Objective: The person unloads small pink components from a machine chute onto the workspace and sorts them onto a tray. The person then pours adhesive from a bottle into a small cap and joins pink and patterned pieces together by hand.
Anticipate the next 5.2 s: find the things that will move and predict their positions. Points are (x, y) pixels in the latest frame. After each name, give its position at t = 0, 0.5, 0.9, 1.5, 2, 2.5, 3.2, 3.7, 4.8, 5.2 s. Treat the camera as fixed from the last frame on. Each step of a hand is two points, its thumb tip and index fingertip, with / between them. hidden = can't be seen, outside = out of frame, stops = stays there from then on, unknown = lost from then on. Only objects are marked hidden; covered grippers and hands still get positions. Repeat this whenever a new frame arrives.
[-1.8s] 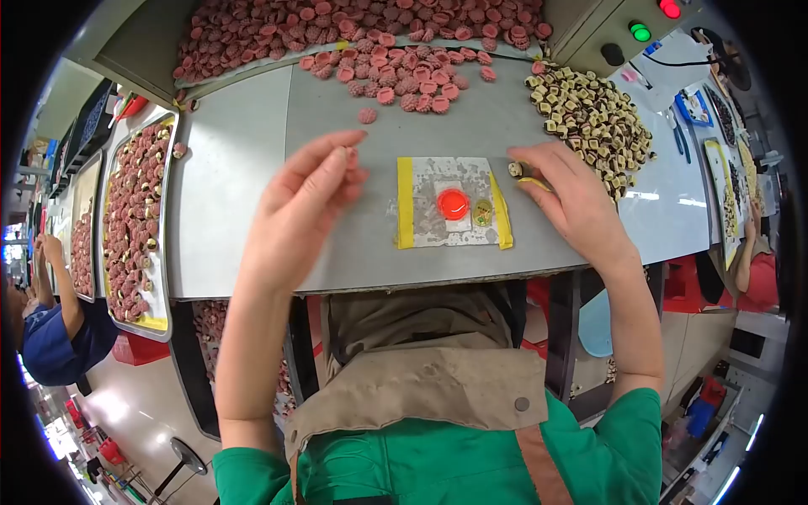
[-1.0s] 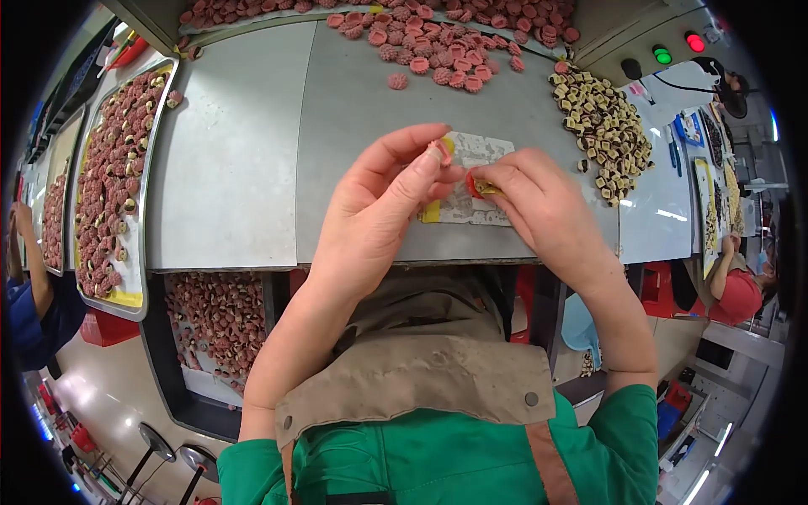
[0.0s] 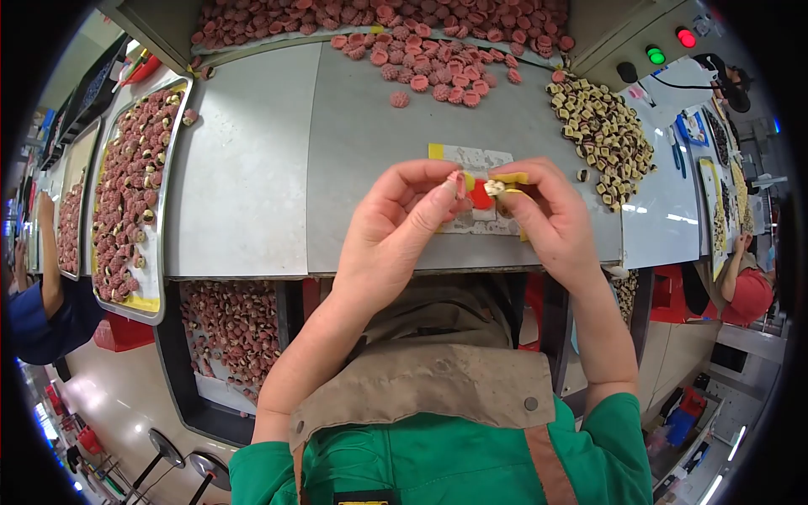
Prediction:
pink textured cap: (458, 186) (459, 190) (463, 206) (461, 215) (464, 215) (355, 154) (203, 90) stops
cream and brown patterned piece: (494, 188) (476, 188) (478, 208) (475, 221) (477, 226) hidden hidden hidden hidden hidden
pink textured cap: (399, 98) (399, 98) (399, 98) (399, 98) (399, 98) (399, 98) (427, 145) (444, 176) (445, 178) (472, 197)
cream and brown patterned piece: hidden hidden hidden hidden hidden hidden (555, 178) (491, 191) (459, 178) (479, 201)
left hand: (444, 189)/(451, 166) (456, 194)/(462, 172) (459, 205)/(448, 161) (482, 230)/(457, 170) (479, 233)/(459, 168) (316, 147)/(311, 126) (426, 139)/(434, 129) (427, 172)/(446, 150) (434, 175)/(449, 156) (461, 197)/(446, 150)
right hand: (503, 199)/(496, 181) (480, 206)/(484, 179) (466, 226)/(475, 184) (467, 230)/(476, 206) (465, 231)/(479, 209) (573, 194)/(584, 169) (562, 193)/(564, 176) (507, 205)/(506, 185) (478, 188)/(476, 165) (463, 217)/(475, 177)

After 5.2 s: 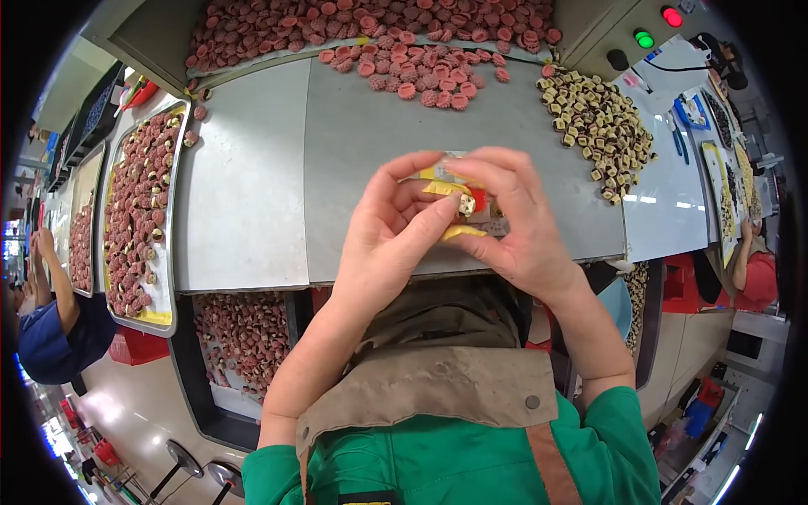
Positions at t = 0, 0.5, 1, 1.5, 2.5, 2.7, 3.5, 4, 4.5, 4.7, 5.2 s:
pink textured cap: (461, 201) (466, 209) (307, 171) (188, 155) stops
pink textured cap: hidden hidden hidden (369, 87) (431, 181) (430, 181) (434, 188) (446, 187) (458, 198) (456, 201) (463, 212)
cream and brown patterned piece: hidden hidden hidden (560, 154) (516, 162) (512, 163) (474, 193) (454, 186) (465, 202) (461, 205) (468, 216)
left hand: (447, 202)/(432, 156) (474, 225)/(447, 163) (308, 165)/(306, 145) (375, 95)/(372, 78) (399, 178)/(423, 155) (396, 181)/(421, 153) (398, 186)/(419, 162) (428, 197)/(432, 175) (444, 215)/(445, 192) (442, 213)/(439, 183) (466, 229)/(438, 166)
right hand: (452, 222)/(459, 181) (454, 224)/(459, 201) (551, 163)/(558, 135) (567, 165)/(567, 147) (529, 172)/(524, 154) (525, 176)/(521, 156) (490, 203)/(482, 186) (460, 202)/(460, 179) (461, 222)/(469, 192) (458, 225)/(466, 187) (463, 229)/(465, 199)

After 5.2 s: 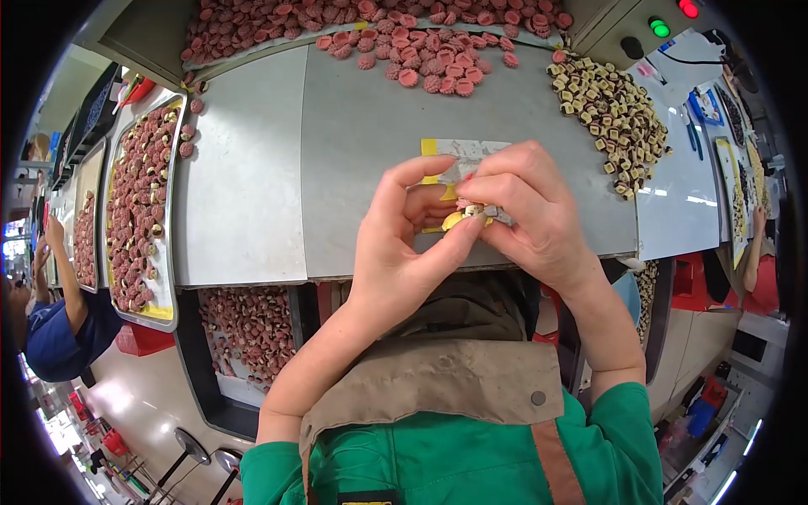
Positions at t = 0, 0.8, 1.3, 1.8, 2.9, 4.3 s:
pink textured cap: (467, 205) (282, 144) (198, 128) stops
pink textured cap: (366, 61) (366, 61) hidden hidden (428, 169) (447, 176)
cream and brown patterned piece: hidden hidden hidden (525, 136) (518, 138) (455, 175)
left hand: (469, 225)/(440, 157) (332, 171)/(322, 146) (350, 81)/(347, 55) (351, 132)/(343, 106) (396, 168)/(426, 138) (427, 184)/(436, 159)
right hand: (467, 224)/(468, 193) (522, 172)/(530, 133) (553, 132)/(553, 113) (536, 147)/(532, 124) (530, 152)/(526, 130) (463, 193)/(460, 162)

